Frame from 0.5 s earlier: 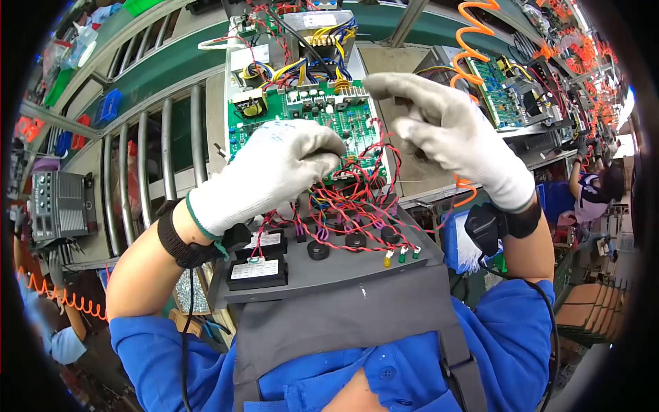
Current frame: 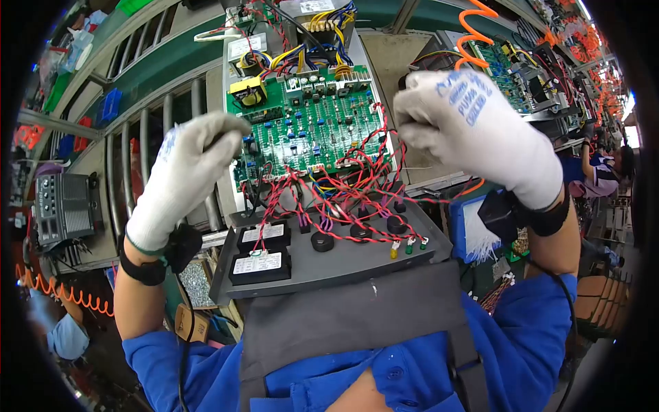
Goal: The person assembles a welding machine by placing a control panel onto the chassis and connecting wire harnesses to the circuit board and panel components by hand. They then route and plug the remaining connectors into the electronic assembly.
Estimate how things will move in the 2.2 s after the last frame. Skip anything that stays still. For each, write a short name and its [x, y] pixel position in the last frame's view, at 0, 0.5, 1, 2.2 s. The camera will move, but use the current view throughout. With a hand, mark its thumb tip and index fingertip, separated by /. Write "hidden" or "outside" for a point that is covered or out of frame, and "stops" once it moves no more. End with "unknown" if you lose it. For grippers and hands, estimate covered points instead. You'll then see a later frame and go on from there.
left hand: [235, 138]/[244, 131] [286, 224]/[296, 207] [298, 234]/[296, 228] [291, 224]/[293, 205]
right hand: [406, 130]/[409, 117] [372, 106]/[359, 88] [324, 146]/[276, 135] [335, 170]/[354, 168]

